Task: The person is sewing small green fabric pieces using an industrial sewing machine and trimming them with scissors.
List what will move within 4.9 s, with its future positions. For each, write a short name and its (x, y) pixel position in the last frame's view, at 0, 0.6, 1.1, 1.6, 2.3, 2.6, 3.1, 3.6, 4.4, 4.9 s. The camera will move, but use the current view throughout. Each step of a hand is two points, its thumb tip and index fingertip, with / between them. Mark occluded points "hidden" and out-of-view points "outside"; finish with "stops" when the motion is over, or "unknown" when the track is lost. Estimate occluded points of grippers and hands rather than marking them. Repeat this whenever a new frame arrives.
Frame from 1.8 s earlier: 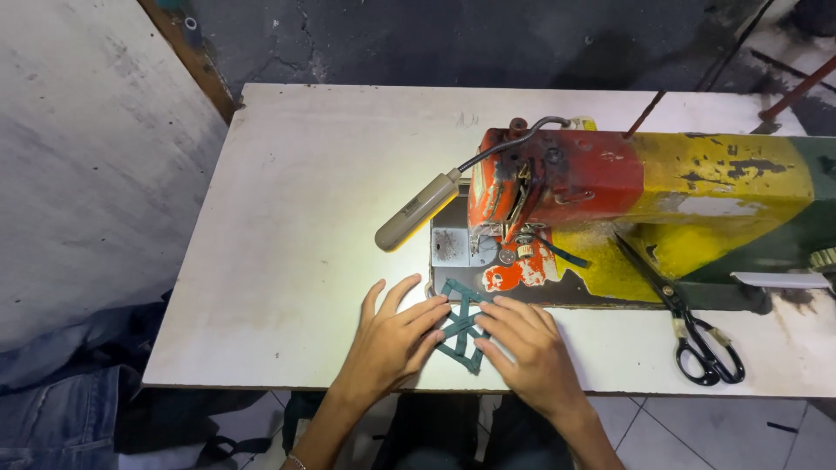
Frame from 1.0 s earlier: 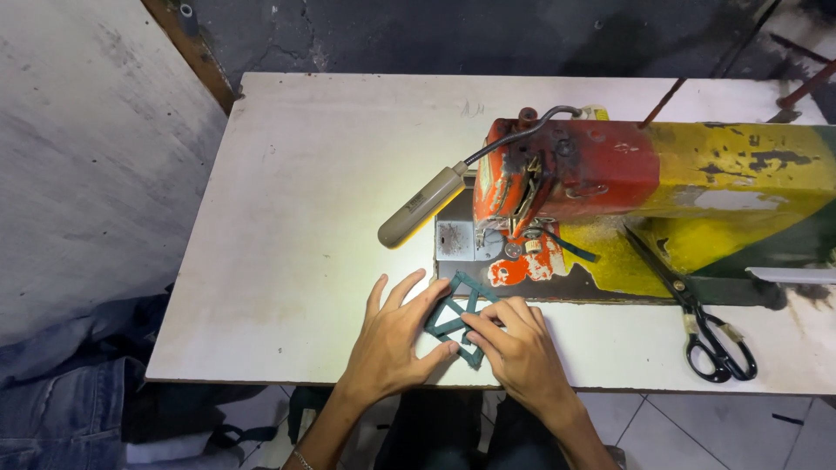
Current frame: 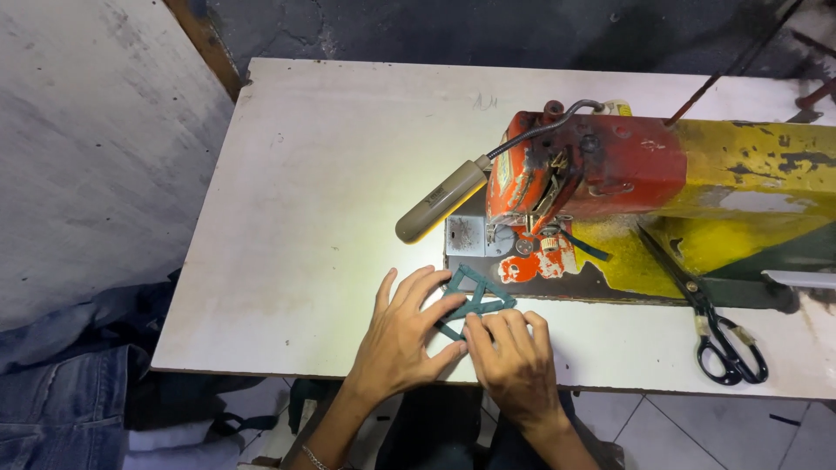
green fabric lattice piece: (472, 304) (475, 308) (478, 314) (472, 316) (469, 316) (466, 316) (465, 314) (471, 308) (478, 312) (476, 285)
left hand: (466, 344)/(465, 299) (472, 322)/(472, 294) (478, 335)/(483, 295) (465, 355)/(461, 270) (464, 341)/(465, 270) (461, 338)/(472, 299) (460, 337)/(470, 301) (466, 331)/(470, 272) (480, 316)/(489, 301) (480, 294)/(479, 279)
right hand: (466, 325)/(469, 316) (495, 324)/(493, 305) (487, 332)/(506, 298) (472, 351)/(499, 307) (478, 330)/(483, 299) (478, 320)/(482, 303) (480, 345)/(479, 323) (478, 364)/(487, 331) (480, 364)/(488, 331) (475, 342)/(483, 305)

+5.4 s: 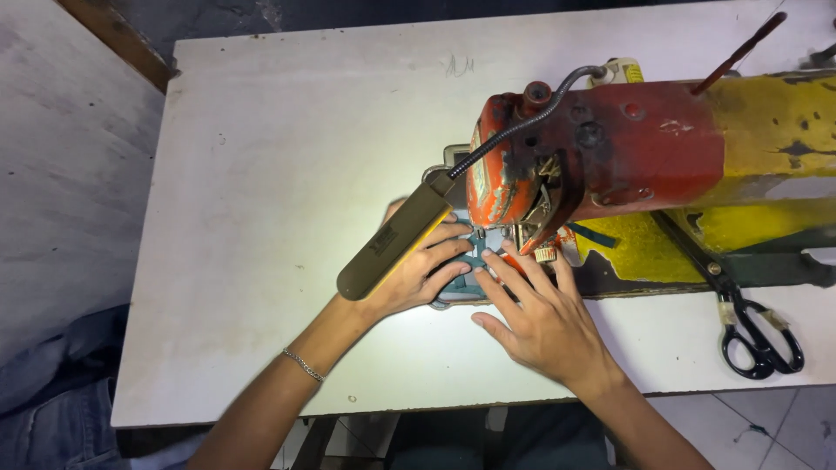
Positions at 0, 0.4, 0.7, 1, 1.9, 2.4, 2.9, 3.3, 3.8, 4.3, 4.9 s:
green fabric lattice piece: (462, 265) (467, 266) (465, 265) (466, 264) (465, 261) (463, 256) (459, 260) (461, 256) (462, 254) (461, 246) (457, 240)
left hand: (468, 266)/(471, 247) (466, 264)/(469, 245) (465, 263)/(469, 243) (467, 263)/(470, 242) (467, 260)/(471, 243) (469, 279)/(474, 261) (458, 281)/(469, 260) (451, 277)/(472, 262) (450, 275)/(471, 257) (450, 269)/(467, 248) (451, 267)/(468, 243)
right hand: (474, 317)/(477, 275) (476, 316)/(477, 276) (474, 314)/(477, 276) (487, 233)/(498, 225) (505, 243)/(511, 228) (486, 313)/(482, 282) (489, 312)/(478, 287) (486, 313)/(478, 288) (483, 308)/(477, 284) (480, 299)/(475, 271) (481, 298)/(479, 267)

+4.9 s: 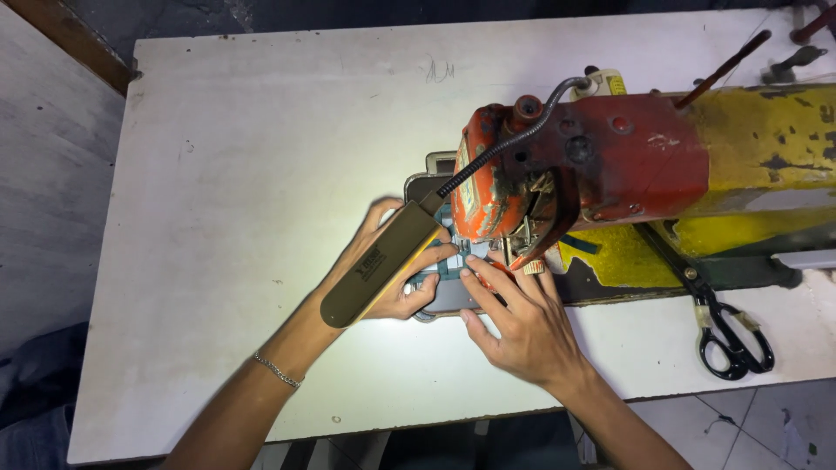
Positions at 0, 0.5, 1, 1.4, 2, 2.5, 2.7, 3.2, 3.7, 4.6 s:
green fabric lattice piece: (440, 251) (440, 250) (442, 242) (445, 241) (441, 240) (444, 235) stops
left hand: (435, 279)/(452, 254) (432, 270)/(453, 248) (443, 272)/(456, 248) (447, 262)/(437, 218) (408, 237)/(413, 198) (451, 292)/(456, 253) (450, 294)/(457, 251) (452, 296)/(456, 247) (452, 292)/(458, 248) (441, 251)/(433, 239)

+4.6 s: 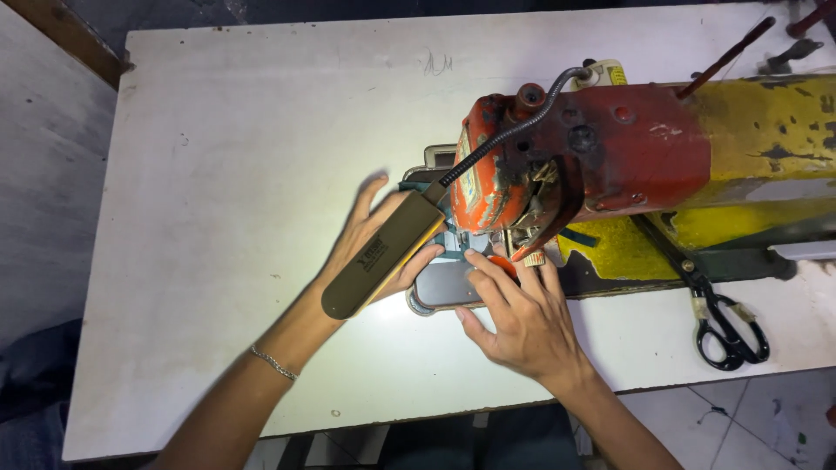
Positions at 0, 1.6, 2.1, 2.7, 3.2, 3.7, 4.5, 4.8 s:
green fabric lattice piece: (444, 227) (440, 208) (440, 201) (425, 209) (429, 247) (438, 277) (437, 275) (443, 272)
left hand: (440, 244)/(433, 233) (433, 234)/(445, 203) (445, 223)/(475, 207) (385, 230)/(393, 199) (464, 276)/(438, 227) (403, 270)/(412, 242) (411, 276)/(407, 210) (441, 287)/(439, 231)

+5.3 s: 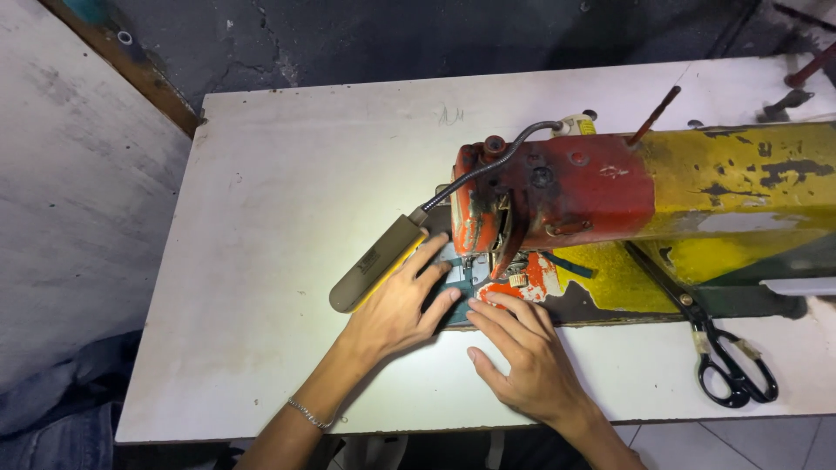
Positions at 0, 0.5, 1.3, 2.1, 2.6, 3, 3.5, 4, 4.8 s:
left hand: (455, 292)/(451, 273) (396, 269)/(397, 239) (414, 313)/(407, 241) (415, 322)/(412, 269) (417, 319)/(413, 265) (426, 328)/(417, 266) (458, 350)/(461, 286) (477, 356)/(479, 287) (460, 351)/(458, 287)

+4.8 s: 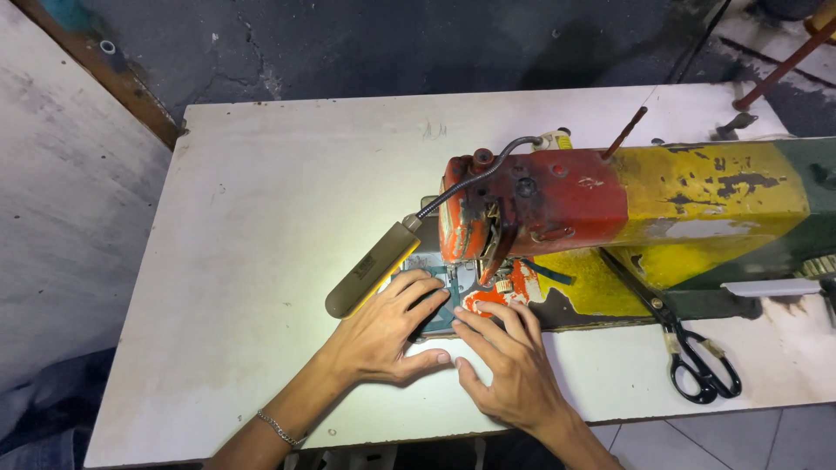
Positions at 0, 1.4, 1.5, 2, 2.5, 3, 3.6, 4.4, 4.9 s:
green fabric lattice piece: (428, 298) (433, 285) (435, 285) (434, 281) (436, 277) (437, 275) (437, 274) (437, 267) (438, 266)
left hand: (452, 359)/(448, 296) (448, 347)/(446, 284) (448, 349)/(446, 283) (449, 346)/(445, 277) (443, 343)/(444, 287) (443, 348)/(445, 290) (444, 346)/(446, 286) stops
right hand: (460, 358)/(455, 327) (458, 345)/(454, 310) (458, 345)/(454, 311) (455, 341)/(454, 306) (453, 338)/(451, 310) (465, 333)/(458, 317) (459, 326)/(462, 320) (457, 329)/(458, 303) (460, 326)/(458, 289)

